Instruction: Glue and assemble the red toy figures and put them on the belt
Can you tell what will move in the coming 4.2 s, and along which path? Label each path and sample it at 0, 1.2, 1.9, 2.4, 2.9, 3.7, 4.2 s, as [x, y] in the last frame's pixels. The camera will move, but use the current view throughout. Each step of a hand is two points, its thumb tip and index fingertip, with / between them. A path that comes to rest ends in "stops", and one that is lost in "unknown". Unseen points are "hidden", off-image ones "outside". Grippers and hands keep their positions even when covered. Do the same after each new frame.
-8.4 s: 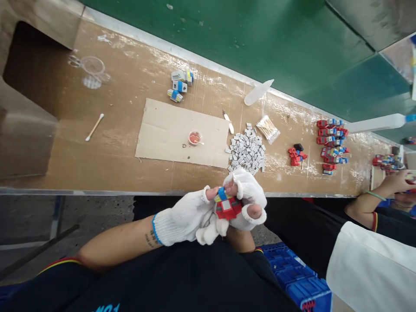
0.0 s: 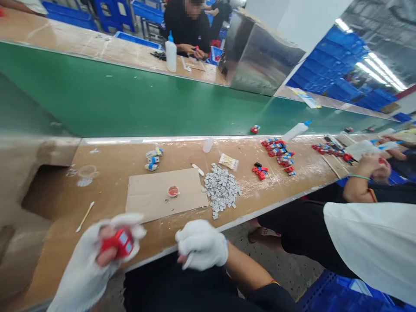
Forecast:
red toy torso with blue windows: [118, 244] [138, 175] [139, 176] stops
glue-tipped cotton swab: [188, 261] [182, 193] [183, 191] [182, 188] stops
left hand: [120, 234]/[115, 233] [135, 173]/[139, 170] [142, 173]/[140, 170] [142, 180]/[140, 169] [142, 181]/[143, 170] [144, 180]/[142, 171] [145, 179]/[143, 172]
right hand: [164, 275]/[184, 264] [179, 187]/[180, 192] [178, 186]/[181, 193] [179, 182]/[186, 190] [175, 185]/[186, 191] [175, 184]/[181, 191] [177, 185]/[179, 193]

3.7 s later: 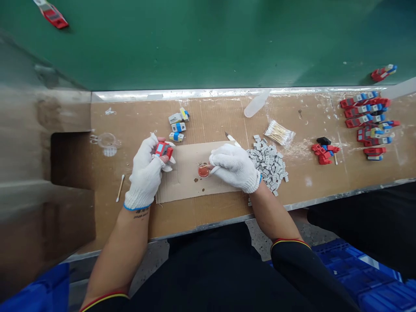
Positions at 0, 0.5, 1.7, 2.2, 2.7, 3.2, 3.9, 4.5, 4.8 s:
red toy torso with blue windows: [164, 151] [164, 152] [166, 150] [160, 151] [193, 184] [192, 183] [189, 187] stops
glue-tipped cotton swab: [212, 169] [211, 173] [207, 171] [209, 173] [204, 196] [199, 192] [202, 189] stops
left hand: [169, 156]/[165, 141] [169, 156]/[166, 143] [170, 156]/[164, 138] [172, 159]/[162, 140] [204, 188]/[194, 185] [201, 186]/[197, 176] [201, 187]/[191, 181] [202, 187]/[191, 182] [199, 185]/[190, 182]
right hand: [206, 165]/[212, 172] [209, 168]/[211, 179] [204, 167]/[207, 175] [211, 166]/[216, 175] [218, 188]/[224, 194] [207, 181]/[215, 194] [207, 181]/[215, 192] [206, 183]/[214, 196] [205, 185]/[208, 187]

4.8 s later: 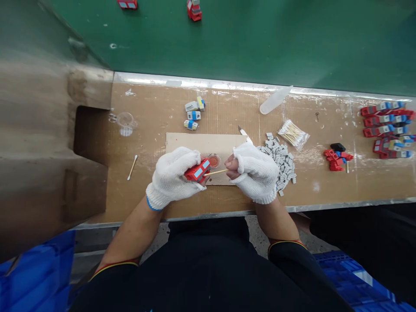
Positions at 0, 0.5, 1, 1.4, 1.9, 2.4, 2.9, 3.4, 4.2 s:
red toy torso with blue windows: [198, 171] [198, 170] [192, 162] [187, 161] [177, 149] [183, 147] [211, 178] [216, 194] [218, 212]
glue-tipped cotton swab: [216, 172] [216, 173] [222, 161] [218, 162] stops
small grey plastic plate: hidden hidden hidden hidden hidden hidden [255, 204] [239, 211] [219, 220]
left hand: [209, 172]/[201, 168] [204, 169]/[200, 168] [200, 164]/[194, 163] [197, 163]/[194, 161] [192, 156]/[183, 141] [196, 153]/[187, 136] [212, 189]/[218, 171] [213, 204]/[219, 197] [221, 225]/[226, 204]
right hand: [217, 171]/[221, 173] [218, 169]/[224, 178] [228, 160]/[230, 171] [223, 159]/[221, 168] [272, 139]/[272, 145] [271, 134]/[268, 139] [234, 205]/[237, 212] [217, 204]/[222, 204] [211, 212]/[223, 221]

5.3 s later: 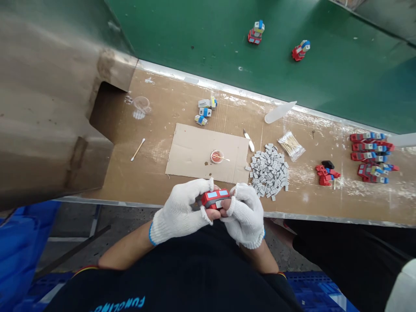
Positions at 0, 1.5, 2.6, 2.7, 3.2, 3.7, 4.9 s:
red toy torso with blue windows: [215, 199] [215, 208] [215, 208] [215, 208] [220, 216] [234, 218] [244, 227]
left hand: [225, 211]/[216, 200] [219, 220]/[217, 198] [214, 227]/[219, 197] [213, 228]/[220, 197] [217, 216]/[209, 221] [225, 217]/[220, 225] [225, 240]/[231, 239]
right hand: [205, 208]/[213, 210] [210, 211]/[219, 216] [206, 210]/[218, 199] [207, 211]/[216, 201] [206, 229]/[218, 205] [249, 251]/[230, 201] [213, 234]/[221, 212]

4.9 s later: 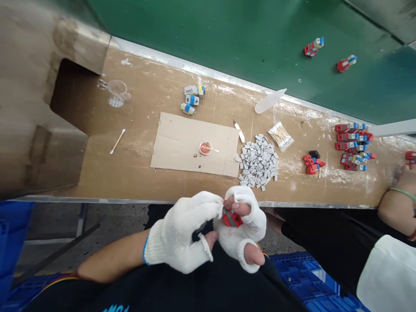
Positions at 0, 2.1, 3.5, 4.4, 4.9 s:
red toy torso with blue windows: [232, 218] [191, 151] [178, 126] [190, 146] [195, 154]
glue-tipped cotton swab: [211, 149] hidden [205, 148] [223, 144] [207, 147]
small grey plastic plate: hidden [191, 153] [181, 132] hidden hidden
left hand: [212, 232]/[218, 230] [201, 163]/[197, 131] [182, 137]/[182, 118] [198, 157]/[197, 140] [202, 165]/[202, 150]
right hand: [201, 226]/[209, 204] [227, 146]/[227, 114] [210, 149]/[207, 157] [233, 140]/[247, 152] [208, 145]/[225, 162]

